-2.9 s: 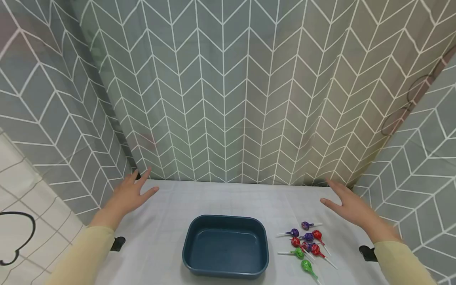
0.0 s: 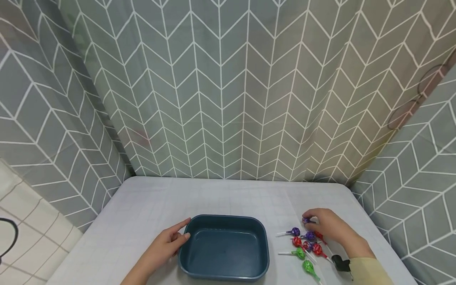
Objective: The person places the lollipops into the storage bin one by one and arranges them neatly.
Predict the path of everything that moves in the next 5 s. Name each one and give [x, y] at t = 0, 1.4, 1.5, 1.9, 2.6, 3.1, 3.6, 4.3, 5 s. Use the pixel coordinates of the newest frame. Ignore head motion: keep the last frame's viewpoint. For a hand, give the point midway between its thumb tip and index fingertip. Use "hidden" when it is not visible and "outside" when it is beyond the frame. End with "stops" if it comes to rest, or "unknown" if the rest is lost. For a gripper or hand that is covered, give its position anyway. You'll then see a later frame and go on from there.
purple lollipop: [307, 221] [275, 213] [269, 215] [245, 222] [216, 228] [204, 237] [197, 245] stops
right hand: [305, 226] [270, 211] [264, 212] [240, 221] [213, 228] [199, 238] [193, 245] [190, 249] [194, 245]

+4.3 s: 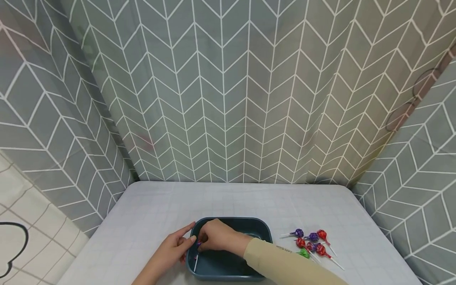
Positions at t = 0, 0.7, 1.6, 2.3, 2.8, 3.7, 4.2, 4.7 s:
purple lollipop: [296, 234] [296, 234] [296, 234] [296, 234] [296, 234] [295, 233] [297, 228] [292, 219]
right hand: [196, 251] [200, 247] [243, 217] [285, 212] [293, 219] [296, 234] [296, 232] [291, 220]

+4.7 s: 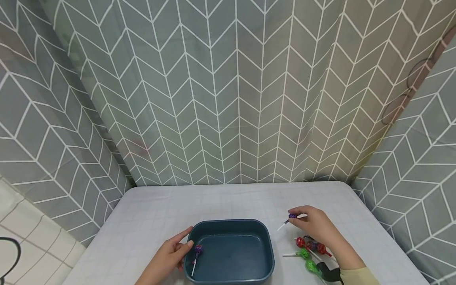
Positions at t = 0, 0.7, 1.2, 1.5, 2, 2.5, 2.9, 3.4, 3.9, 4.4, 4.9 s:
purple lollipop: [289, 219] [287, 218] [276, 219] [261, 219] [238, 225] [220, 234] [211, 241] [205, 248] stops
right hand: [289, 220] [285, 216] [274, 216] [257, 216] [236, 223] [217, 233] [207, 241] [203, 249] stops

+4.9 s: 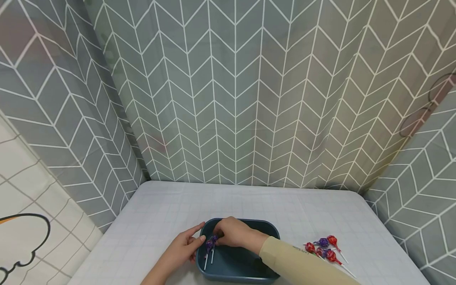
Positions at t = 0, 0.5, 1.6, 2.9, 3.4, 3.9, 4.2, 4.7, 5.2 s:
purple lollipop: [321, 243] [321, 243] [321, 243] [321, 243] [323, 242] [322, 241] [322, 240] [320, 225] [309, 224]
right hand: [212, 244] [217, 237] [270, 217] [324, 241] [323, 245] [321, 247] [320, 245] [319, 230] [308, 226]

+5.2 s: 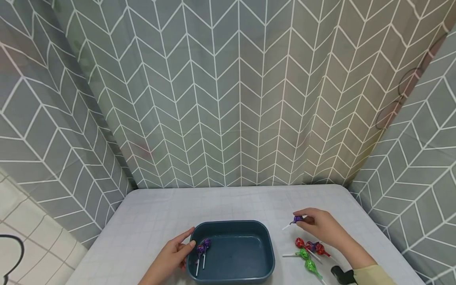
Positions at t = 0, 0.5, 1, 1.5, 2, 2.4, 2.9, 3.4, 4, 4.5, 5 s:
purple lollipop: [296, 220] [288, 218] [282, 218] [270, 220] [252, 224] [242, 227] [231, 227] [220, 229] [212, 244] [212, 253] [211, 255]
right hand: [295, 222] [286, 219] [280, 216] [268, 218] [249, 223] [239, 225] [227, 227] [216, 229] [210, 245] [210, 255] [209, 258]

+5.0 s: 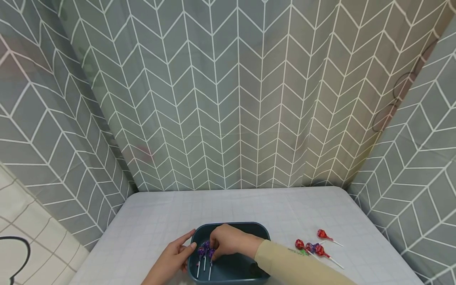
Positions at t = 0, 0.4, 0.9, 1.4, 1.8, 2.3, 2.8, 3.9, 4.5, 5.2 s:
right hand: [210, 259] [208, 260] [209, 257] [209, 249] [215, 234] [238, 221] [255, 219] [293, 231] [306, 245] [307, 251]

